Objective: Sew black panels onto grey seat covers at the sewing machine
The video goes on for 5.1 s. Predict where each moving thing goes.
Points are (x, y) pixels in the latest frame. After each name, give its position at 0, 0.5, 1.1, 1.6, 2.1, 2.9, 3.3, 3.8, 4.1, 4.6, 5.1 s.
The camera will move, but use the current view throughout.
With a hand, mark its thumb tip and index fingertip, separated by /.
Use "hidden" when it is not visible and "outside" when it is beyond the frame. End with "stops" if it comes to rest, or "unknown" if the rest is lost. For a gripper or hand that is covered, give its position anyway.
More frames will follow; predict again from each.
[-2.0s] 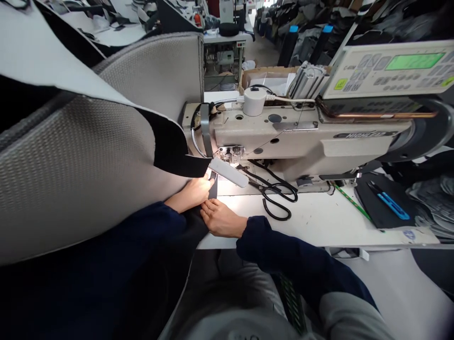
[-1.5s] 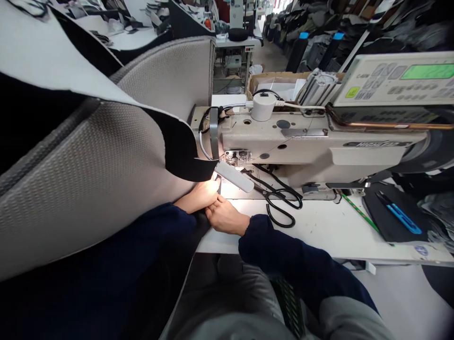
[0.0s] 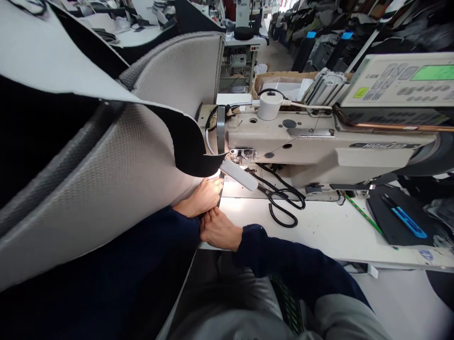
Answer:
grey and black seat cover: (117, 170) (127, 170) (119, 165) (130, 172) (128, 169) (135, 159) (123, 154) (116, 152) (123, 160) (142, 157) (152, 145)
left hand: (216, 191)/(223, 191) (211, 193)/(219, 190) (210, 203)/(216, 202) (215, 193)/(222, 191) (214, 201)/(219, 200) (211, 190)/(217, 193) (209, 196)/(216, 198) (210, 188)/(219, 185) (212, 193)/(216, 196) (214, 182)/(218, 185) (216, 183)/(218, 186)
right hand: (205, 224)/(205, 221) (188, 256)/(191, 250) (203, 251)/(198, 238) (207, 233)/(210, 238) (205, 238)/(210, 243) (188, 261)/(178, 250) (203, 273)/(197, 261) (209, 264)/(203, 258) (214, 252)/(212, 248) (224, 217)/(221, 216) (225, 206)/(225, 206)

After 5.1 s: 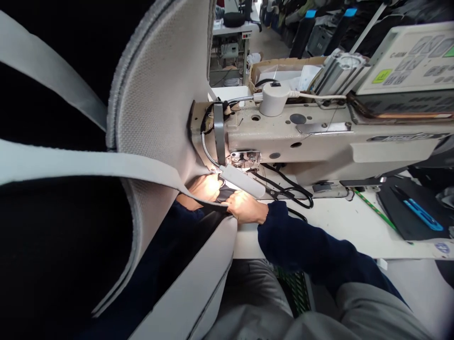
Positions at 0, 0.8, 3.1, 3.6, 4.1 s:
grey and black seat cover: (142, 151) (143, 146) (105, 177) (107, 170) (105, 176)
left hand: (217, 187)/(218, 189) (220, 186)/(223, 186) (218, 196)/(219, 197) stops
right hand: (228, 211)/(227, 211) (231, 200)/(229, 203) (228, 204)/(224, 200) (228, 216)/(224, 211) (230, 215)/(230, 213)

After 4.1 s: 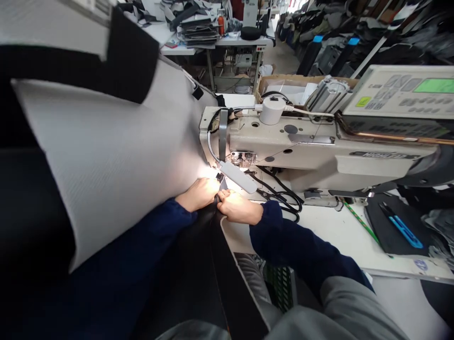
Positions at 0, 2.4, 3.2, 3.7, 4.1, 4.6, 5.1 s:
grey and black seat cover: (121, 161) (126, 172) (124, 176) (123, 178) (132, 177) (132, 170) (133, 175)
right hand: (225, 210)/(225, 209) (221, 213)/(219, 208) (218, 237)/(210, 223) (209, 244)/(201, 229) (199, 243)/(196, 230) (203, 258)/(200, 242) (199, 256)/(213, 262)

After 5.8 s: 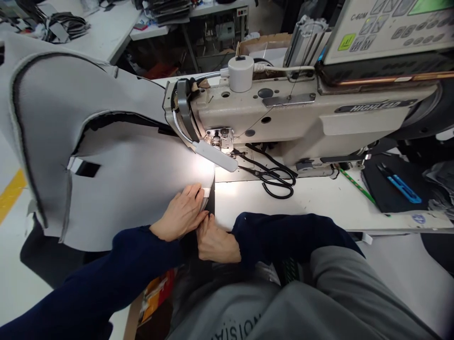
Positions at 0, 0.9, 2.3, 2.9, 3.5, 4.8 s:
grey and black seat cover: (117, 165) (119, 173) (113, 142) (112, 142) (121, 146) (123, 129)
left hand: (206, 209)/(204, 194) (204, 210)/(207, 197) (208, 173)/(209, 173) (205, 182)/(210, 176) (197, 210)/(211, 200) (204, 176)/(211, 170)
right hand: (200, 239)/(197, 223) (205, 242)/(203, 230) (200, 194)/(214, 206) (202, 211)/(203, 201) (191, 240)/(191, 222) (189, 197)/(194, 188)

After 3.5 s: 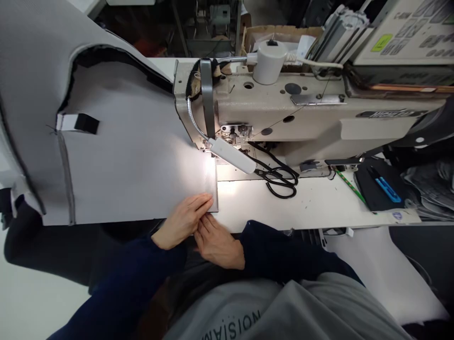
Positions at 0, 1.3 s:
grey and black seat cover: (106, 137) (106, 115)
left hand: (198, 211)/(213, 200) (204, 174)/(212, 167)
right hand: (192, 243)/(192, 224) (189, 197)/(193, 187)

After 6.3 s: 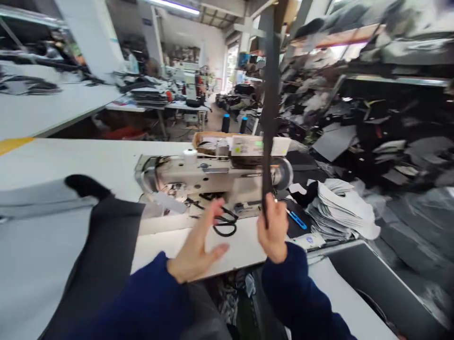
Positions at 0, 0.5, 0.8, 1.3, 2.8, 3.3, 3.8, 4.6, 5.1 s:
grey and black seat cover: (57, 255) (57, 255) (57, 255) (57, 255) outside outside outside outside outside
black fabric panel: (270, 113) (139, 241) (51, 327) (70, 332) (110, 322) (117, 314) (118, 319) (127, 327) (144, 303)
right hand: (259, 215)/(265, 195) (135, 284)/(120, 269) (111, 283)/(110, 273) (124, 290)/(114, 284) (136, 293)/(136, 295) (149, 280)/(148, 285) (156, 271)/(152, 280) (151, 278)/(147, 270) (196, 207)/(198, 206)

